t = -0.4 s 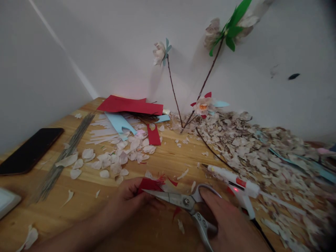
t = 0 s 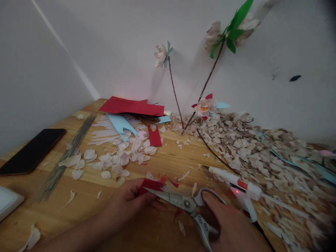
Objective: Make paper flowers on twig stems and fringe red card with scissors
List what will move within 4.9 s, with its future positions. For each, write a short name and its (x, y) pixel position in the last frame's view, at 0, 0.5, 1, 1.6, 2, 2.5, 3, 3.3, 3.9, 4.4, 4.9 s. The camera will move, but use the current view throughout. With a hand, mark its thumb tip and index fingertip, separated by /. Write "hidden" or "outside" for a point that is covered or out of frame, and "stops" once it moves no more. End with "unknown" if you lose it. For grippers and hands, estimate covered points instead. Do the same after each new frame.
small fringed red card piece: (152, 185) (151, 186) (152, 189) stops
left hand: (161, 192)/(164, 190) (163, 195)/(164, 194) (166, 200)/(167, 200) (165, 202)/(166, 204) (167, 200)/(167, 201) (165, 201)/(166, 198) (167, 205)/(168, 200) (167, 199)/(169, 197) (166, 201)/(169, 199) (166, 200)/(167, 199) (165, 201)/(166, 198)
right hand: (196, 215)/(198, 210) (207, 225)/(204, 217) (210, 234)/(206, 219) (207, 227)/(198, 211) (206, 230)/(202, 216) (210, 239)/(209, 222) (213, 227)/(205, 217) (213, 235)/(201, 206) (210, 233)/(202, 213) (210, 233)/(204, 217) (212, 227)/(207, 220)

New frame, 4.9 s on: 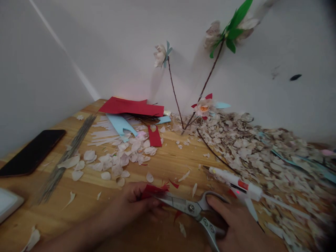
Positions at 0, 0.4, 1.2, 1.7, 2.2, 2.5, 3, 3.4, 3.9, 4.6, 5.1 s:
left hand: (165, 203)/(166, 199) (166, 205)/(167, 203) (163, 201)/(168, 205) (159, 201)/(168, 202) (165, 204)/(169, 201) (166, 206)/(169, 203) (165, 208)/(170, 206) (160, 202)/(168, 204) (163, 201)/(170, 205) (163, 204)/(170, 202) (165, 205)/(168, 201)
right hand: (212, 228)/(207, 220) (216, 226)/(213, 223) (209, 228)/(198, 207) (206, 229)/(200, 215) (210, 228)/(207, 220) (208, 232)/(208, 222) (213, 231)/(207, 218) (208, 228)/(198, 204) (207, 227)/(198, 212) (209, 228)/(204, 219) (210, 232)/(208, 224)

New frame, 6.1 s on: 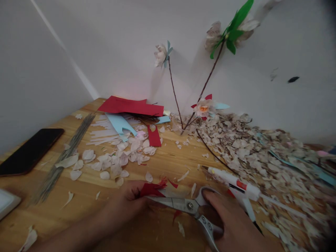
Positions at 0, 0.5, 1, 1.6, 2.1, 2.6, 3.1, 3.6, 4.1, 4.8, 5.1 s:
right hand: (211, 229)/(203, 213) (209, 229)/(203, 216) (210, 234)/(208, 222) (217, 230)/(211, 223) (209, 224)/(206, 215) (213, 232)/(204, 216) (213, 231)/(208, 221) (214, 225)/(210, 222) (213, 221)/(211, 220) (213, 229)/(204, 215) (212, 230)/(205, 217)

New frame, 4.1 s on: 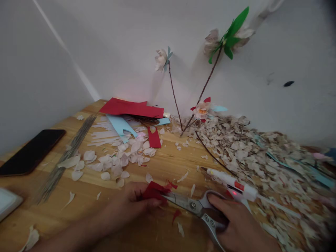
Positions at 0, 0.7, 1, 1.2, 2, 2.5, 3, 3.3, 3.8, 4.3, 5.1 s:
left hand: (164, 205)/(168, 199) (163, 203)/(169, 199) (164, 204)/(169, 198) (166, 203)/(170, 199) (167, 205)/(169, 202) (166, 206)/(169, 202) (164, 201)/(167, 197) (163, 203)/(169, 195) (162, 205)/(168, 199) (161, 204)/(169, 199) (165, 206)/(168, 206)
right hand: (212, 222)/(210, 220) (212, 229)/(203, 216) (211, 230)/(204, 217) (212, 233)/(207, 218) (212, 232)/(209, 222) (209, 229)/(207, 221) (215, 233)/(207, 216) (215, 237)/(205, 216) (209, 231)/(203, 218) (210, 235)/(205, 221) (208, 240)/(209, 224)

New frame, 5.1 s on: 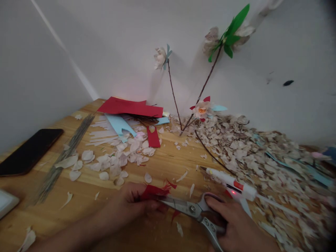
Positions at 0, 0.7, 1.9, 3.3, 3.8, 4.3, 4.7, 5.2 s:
left hand: (163, 206)/(167, 206) (162, 205)/(166, 201) (161, 206)/(168, 199) (159, 201)/(164, 195) (157, 199)/(166, 197) (160, 202)/(168, 202) (163, 204)/(167, 201) (164, 205)/(167, 201)
right hand: (207, 240)/(207, 224) (211, 233)/(205, 216) (208, 235)/(204, 221) (211, 226)/(208, 215) (217, 229)/(204, 214) (207, 232)/(206, 220) (206, 235)/(206, 220) (212, 228)/(209, 219)

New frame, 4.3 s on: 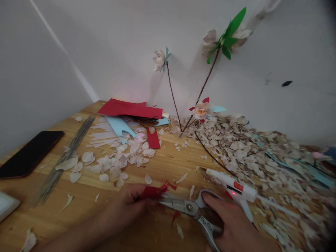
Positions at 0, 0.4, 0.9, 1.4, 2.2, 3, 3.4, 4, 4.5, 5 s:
right hand: (208, 234)/(207, 221) (207, 237)/(206, 222) (212, 230)/(209, 221) (209, 225)/(205, 219) (205, 239)/(207, 222) (213, 230)/(208, 221) (205, 225)/(200, 209) (211, 233)/(201, 217) (210, 234)/(207, 223) (213, 231)/(208, 223)

